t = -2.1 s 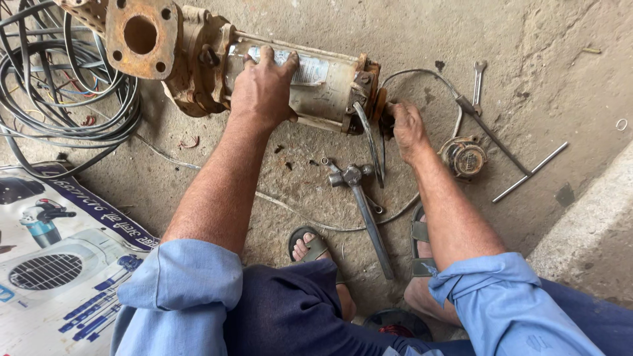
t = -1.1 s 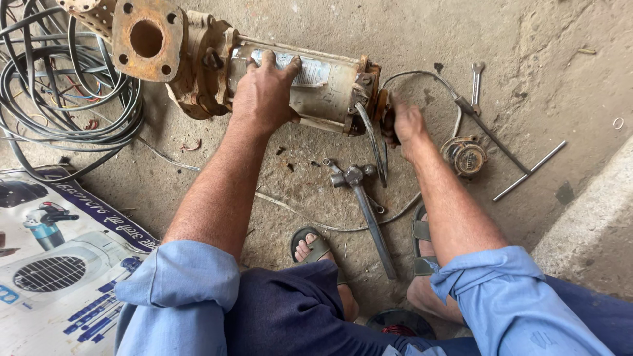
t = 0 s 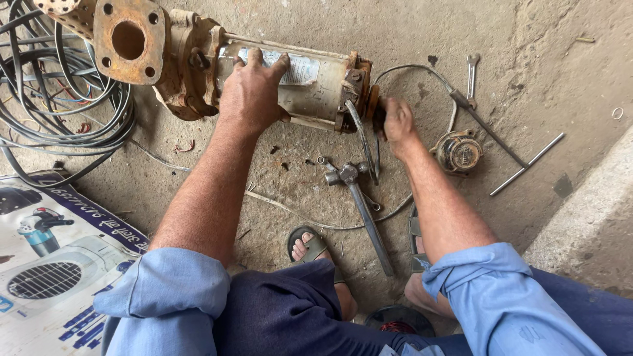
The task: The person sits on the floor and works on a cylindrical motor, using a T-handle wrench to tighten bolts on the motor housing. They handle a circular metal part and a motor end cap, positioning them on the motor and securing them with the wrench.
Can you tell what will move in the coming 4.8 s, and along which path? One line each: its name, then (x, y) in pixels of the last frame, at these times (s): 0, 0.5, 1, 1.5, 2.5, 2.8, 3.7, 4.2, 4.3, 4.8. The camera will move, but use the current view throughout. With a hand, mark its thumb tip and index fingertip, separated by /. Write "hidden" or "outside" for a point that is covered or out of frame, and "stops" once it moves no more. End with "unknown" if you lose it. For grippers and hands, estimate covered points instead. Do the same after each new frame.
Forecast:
T-handle socket wrench: (502, 144) (502, 144) (502, 144) (502, 144) (502, 144) (502, 144) (457, 151) (465, 140) (467, 140) (468, 125)
left hand: (286, 117)/(287, 58) (286, 118)/(288, 59) (288, 118)/(288, 60) (286, 119)/(286, 60) (282, 118)/(285, 62) (279, 121)/(279, 59) (421, 124)/(417, 130) (398, 109)/(403, 117) (399, 108)/(405, 115) (399, 107)/(404, 112)
right hand: (388, 89)/(385, 89) (388, 91)/(391, 100) (386, 91)/(381, 100) (383, 93)/(385, 97) (388, 97)/(388, 104) (484, 114)/(507, 109) (491, 171)/(487, 172) (511, 153)/(503, 146) (503, 153)/(506, 143) (510, 115)/(505, 120)

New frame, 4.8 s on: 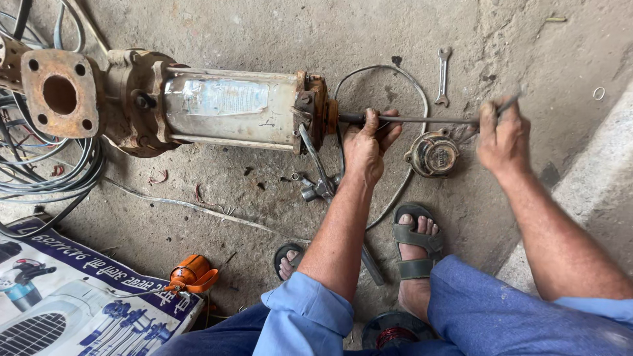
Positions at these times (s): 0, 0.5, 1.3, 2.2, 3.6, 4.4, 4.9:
T-handle socket wrench: (443, 121) (441, 124) (437, 126) (438, 111) (436, 124) (435, 129) (432, 131)
round metal motor end cap: (434, 154) (434, 154) (437, 154) (379, 151) stops
left hand: (369, 112)/(376, 115) (367, 113)/(373, 115) (440, 177)/(456, 144) (333, 115)/(339, 108) (367, 125)/(367, 113) (360, 120)/(366, 108) (341, 114)/(347, 107)
right hand: (486, 106)/(482, 111) (467, 141)/(484, 114) (468, 102)/(501, 85) (472, 126)/(469, 122) (490, 106)/(490, 107) (493, 120)/(509, 117) (462, 110)/(493, 96)

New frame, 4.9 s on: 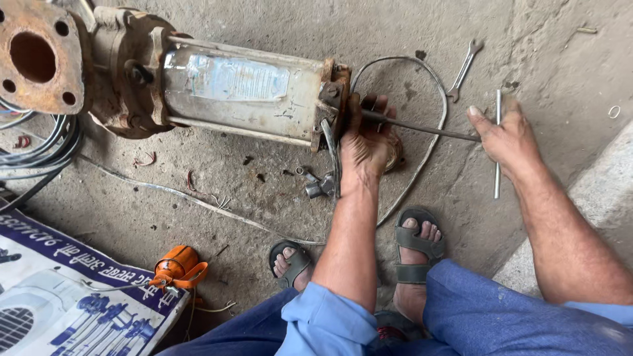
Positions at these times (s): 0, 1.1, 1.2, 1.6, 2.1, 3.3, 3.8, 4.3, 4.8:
T-handle socket wrench: (445, 133) (457, 133) (453, 132) (453, 123) (455, 127) (462, 132) (448, 140) (440, 139) (419, 150)
left hand: (355, 107)/(359, 99) (359, 99)/(364, 102) (360, 102)/(361, 103) (363, 106)/(369, 105) (364, 94)/(367, 99) (357, 92)/(367, 103) (350, 104)/(360, 120) (350, 103)/(352, 115) (365, 121)/(371, 133)
right hand: (476, 113)/(508, 102) (473, 145)/(495, 114) (476, 135)/(487, 122) (494, 98)/(494, 116) (487, 108)/(522, 101) (491, 146)/(505, 112) (494, 123)/(474, 134) (499, 97)/(473, 126) (503, 115)/(490, 144)

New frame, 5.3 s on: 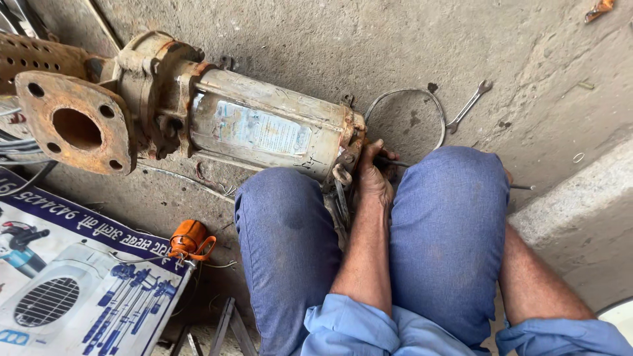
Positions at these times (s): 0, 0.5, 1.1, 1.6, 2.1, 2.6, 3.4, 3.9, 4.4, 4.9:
T-handle socket wrench: (404, 164) (519, 177) (521, 169) (418, 169) (430, 167) (481, 176) (480, 190) stops
left hand: (378, 143)/(379, 147) (384, 146)/(385, 148) (389, 149)/(390, 148) (393, 147)/(388, 139) (379, 116)/(387, 129) (366, 137)/(375, 127) (379, 176)/(373, 171) (369, 241)/(369, 231) (358, 308)/(366, 307) (356, 299)/(361, 293)
right hand: (489, 158)/(472, 175) (491, 158)/(476, 173) (489, 160)/(473, 172) (495, 162)/(480, 171) (493, 147)/(478, 152) (513, 179)/(523, 181) (416, 176)/(429, 156) (410, 185)/(417, 176) (413, 193)/(418, 188) (420, 185)/(421, 182)

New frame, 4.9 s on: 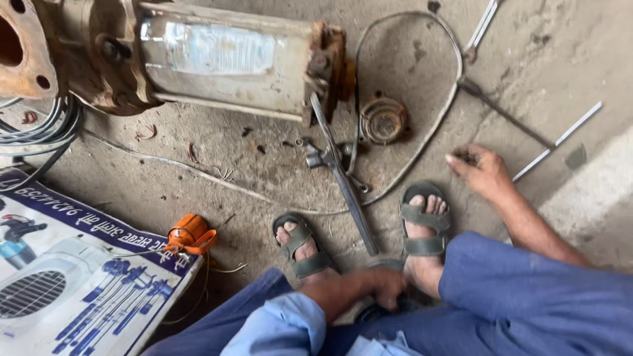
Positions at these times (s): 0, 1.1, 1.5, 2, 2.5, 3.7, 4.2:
round metal motor end cap: (383, 121) (383, 121) (383, 121) (383, 121) (386, 120) (424, 101) (396, 102)
small dark bolts: (261, 146) (261, 146) (261, 146) (252, 143) (280, 138) (251, 130) (279, 145)
left hand: (391, 311)/(398, 304) (352, 189)/(347, 176) (300, 169)/(292, 160) (265, 137)/(251, 131) (299, 135)/(294, 132) (261, 132)/(254, 124) (277, 140)/(279, 134)
right hand: (448, 157)/(450, 155) (372, 201)/(368, 184) (397, 169)/(403, 154) (384, 145)/(397, 126) (390, 136)/(406, 121) (408, 129)/(441, 73) (403, 122)/(397, 78)

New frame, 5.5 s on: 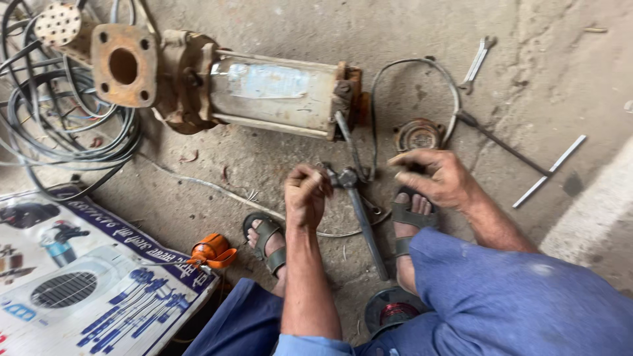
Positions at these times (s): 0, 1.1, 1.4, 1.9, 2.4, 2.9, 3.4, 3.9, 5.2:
round metal motor end cap: (418, 138) (414, 140) (443, 169) (459, 178) (447, 170) (390, 127) (382, 123) (370, 121) (369, 117)
left hand: (320, 176)/(318, 176) (395, 180)/(394, 171) (410, 172)/(406, 163) (428, 179)/(426, 169) (423, 177)/(411, 165) (391, 159)/(387, 152) (392, 142)/(385, 139) (359, 151)/(367, 134) (303, 152)/(355, 118)
right hand: (402, 179)/(396, 164) (401, 168)/(426, 114) (435, 199)/(455, 143) (451, 213)/(468, 152) (438, 203)/(457, 146) (382, 154)/(407, 112) (385, 147)/(389, 111) (366, 150)/(375, 120) (360, 146)/(375, 115)

